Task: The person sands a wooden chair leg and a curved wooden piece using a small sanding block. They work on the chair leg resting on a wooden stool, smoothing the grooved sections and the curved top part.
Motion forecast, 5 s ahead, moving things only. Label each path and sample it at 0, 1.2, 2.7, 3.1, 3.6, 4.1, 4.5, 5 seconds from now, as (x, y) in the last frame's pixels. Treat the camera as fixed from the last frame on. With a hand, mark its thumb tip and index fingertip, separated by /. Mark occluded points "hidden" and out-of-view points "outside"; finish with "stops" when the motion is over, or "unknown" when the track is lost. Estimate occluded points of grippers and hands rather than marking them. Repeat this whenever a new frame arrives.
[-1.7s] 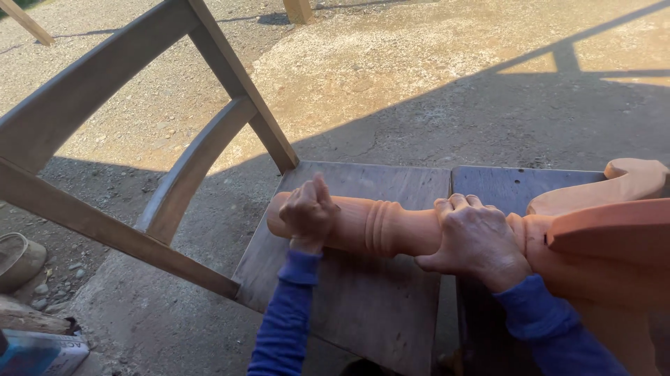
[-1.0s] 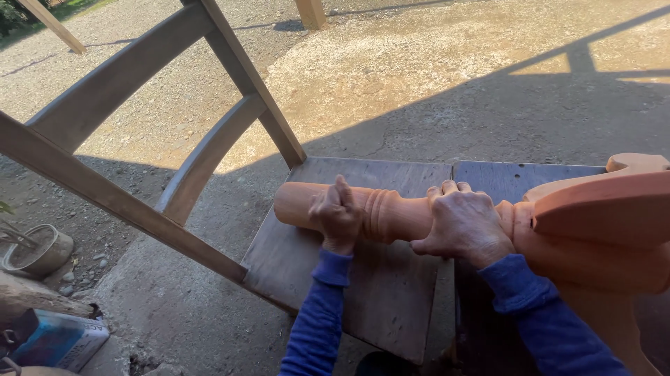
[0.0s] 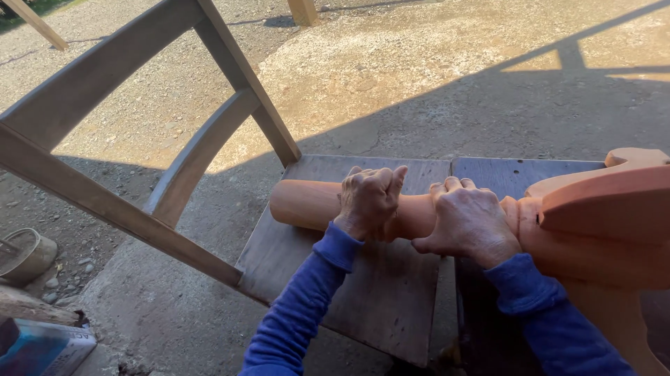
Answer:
turned wooden pedestal with curved legs: (537, 228) (539, 231) (525, 227) (523, 229) (521, 221) (535, 220) (522, 228) (528, 230)
small folded piece of sandpaper: (377, 188) (304, 164) (456, 162) (453, 163) (465, 196) (490, 253) (497, 255) (502, 219)
left hand: (388, 165)/(371, 190) (335, 157)/(325, 178) (484, 156)/(470, 172) (473, 165)/(467, 168) (484, 212)/(456, 178) (509, 267)/(490, 239) (504, 261)/(488, 238) (508, 222)/(495, 207)
right hand: (418, 245)/(440, 198) (415, 242)/(437, 196) (565, 232)/(592, 184) (565, 234)/(586, 193) (561, 227)/(600, 190) (570, 228)/(604, 192) (556, 228)/(601, 196) (562, 232)/(597, 191)

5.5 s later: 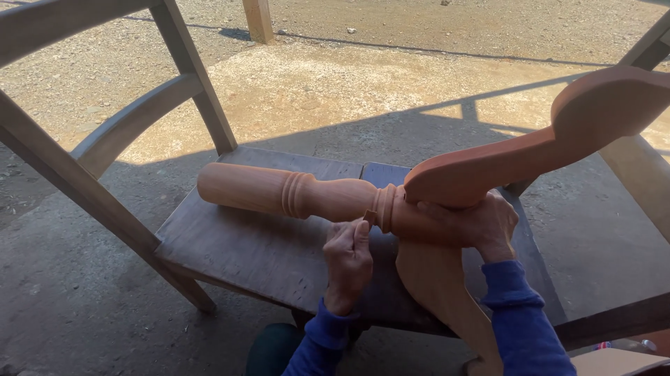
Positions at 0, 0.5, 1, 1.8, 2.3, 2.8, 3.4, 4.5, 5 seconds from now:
turned wooden pedestal with curved legs: (408, 213) (407, 214) (412, 219) (408, 215) (407, 212) (407, 210) (399, 207) (405, 230) (394, 184)
small folded piece of sandpaper: (368, 218) (392, 194) (395, 202) (392, 207) (413, 227) (428, 235) (328, 256) (322, 245) (313, 222)
left hand: (363, 223)/(371, 216) (397, 202)/(397, 195) (397, 218)/(394, 198) (393, 219)/(391, 199) (415, 241)/(417, 219) (418, 235)/(424, 215) (312, 244)/(333, 238) (320, 227)/(353, 215) (300, 212)/(328, 181)
right hand: (425, 207)/(451, 188) (422, 211)/(450, 190) (422, 212)/(448, 191) (439, 196)/(455, 195) (449, 197)/(452, 195) (477, 193)/(468, 211) (592, 175)/(531, 140) (630, 216)/(601, 198) unknown

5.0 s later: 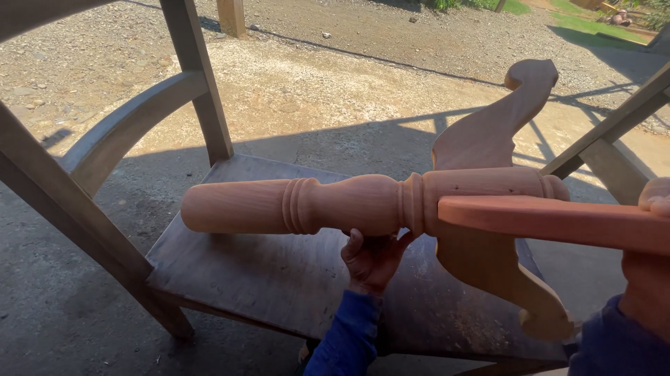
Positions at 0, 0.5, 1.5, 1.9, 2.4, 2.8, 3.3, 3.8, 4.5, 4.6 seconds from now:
turned wooden pedestal with curved legs: (440, 204) (440, 199) (468, 270) (463, 260) (460, 242) (417, 230) (434, 233) (453, 242) (447, 240) (447, 241)
small folded piece of sandpaper: (364, 240) (377, 238) (510, 169) (519, 182) (526, 195) (508, 283) (521, 333) (438, 213) stops
left hand: (355, 230)/(377, 197) (357, 230)/(376, 203) (552, 175)/(524, 146) (556, 184)/(531, 164) (558, 195)/(545, 169) (515, 284)/(514, 260) (505, 317)/(511, 311) (443, 222)/(431, 211) (443, 216)/(434, 211) (441, 224)/(433, 219)

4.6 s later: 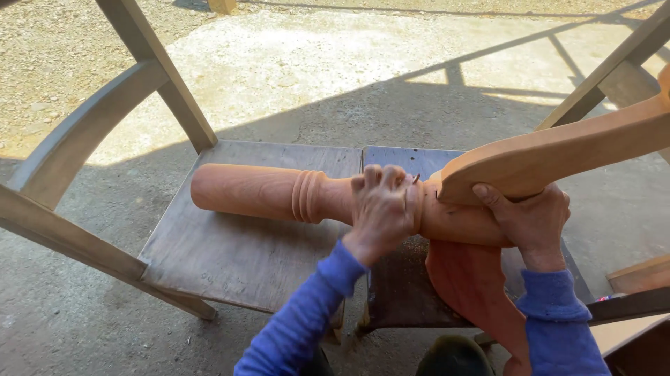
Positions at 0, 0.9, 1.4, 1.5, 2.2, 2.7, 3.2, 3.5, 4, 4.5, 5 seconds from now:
turned wooden pedestal with curved legs: (440, 211) (445, 211) (444, 215) (450, 216) (439, 215) (454, 218) stops
small folded piece of sandpaper: (411, 181) (419, 176) (437, 192) (438, 205) (427, 183) (437, 176) (440, 205) (428, 178) (438, 198) (438, 202) (432, 177)
left hand: (414, 197)/(408, 193) (426, 187)/(421, 177) (433, 207)/(437, 187) (436, 221)/(439, 197) (429, 192)/(432, 184) (435, 187)/(429, 195) (442, 213)/(436, 195) (431, 183)/(430, 187) (443, 210)/(439, 193) (437, 218)/(433, 200) (431, 183)/(428, 179)
right hand: (474, 189)/(504, 175) (478, 183)/(512, 172) (474, 185)/(511, 171) (476, 185)/(518, 169) (469, 191)/(510, 174) (483, 193)/(527, 174) (481, 196)/(514, 176) (480, 192)/(511, 174) (481, 194)/(514, 170) (481, 196)/(520, 174) (484, 190)/(524, 165)

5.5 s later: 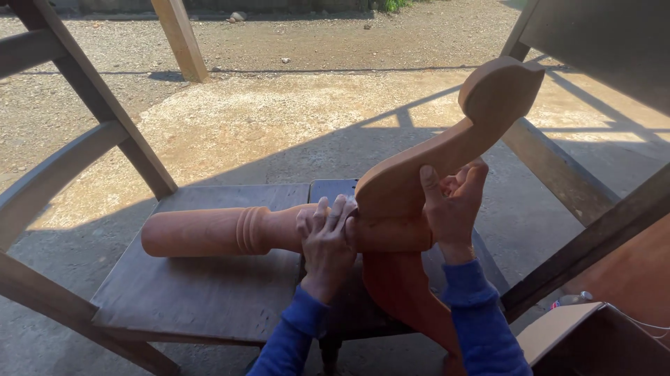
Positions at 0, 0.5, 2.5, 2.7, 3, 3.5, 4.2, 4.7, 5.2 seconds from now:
small folded piece of sandpaper: (349, 207) (415, 147) (317, 177) (232, 221) (159, 220) (177, 219) (177, 223) (161, 222) (188, 219)
left hand: (351, 216)/(349, 204) (405, 165)/(407, 140) (325, 206)/(316, 177) (241, 223)/(231, 204) (172, 228)/(168, 216) (189, 231)/(184, 217) (187, 236)/(184, 220) (178, 230)/(179, 218) (196, 224)/(197, 214)
right hand: (425, 170)/(459, 154) (473, 76)/(493, 82) unknown

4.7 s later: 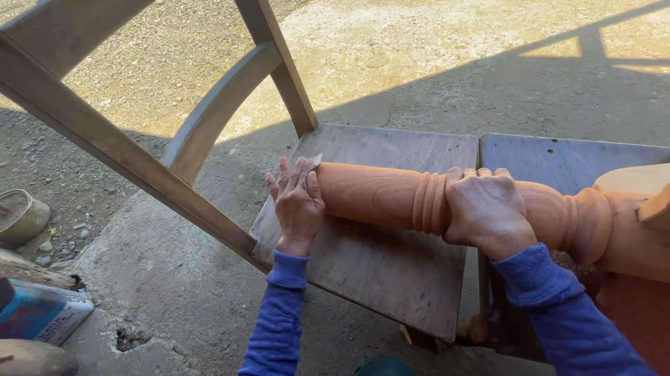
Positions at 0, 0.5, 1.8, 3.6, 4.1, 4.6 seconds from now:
turned wooden pedestal with curved legs: (630, 230) (630, 231) (646, 228) hidden hidden (535, 212)
small folded piece of sandpaper: (312, 163) (340, 164) (391, 173) (375, 161) (355, 159) (383, 156)
left hand: (329, 176)/(328, 160) (350, 172)/(348, 159) (385, 192)/(378, 168) (383, 158)/(382, 154) (369, 161)/(363, 145) (399, 150)/(387, 173)
right hand: (457, 218)/(465, 193) (460, 217)/(464, 193) (471, 235)/(494, 175) unknown

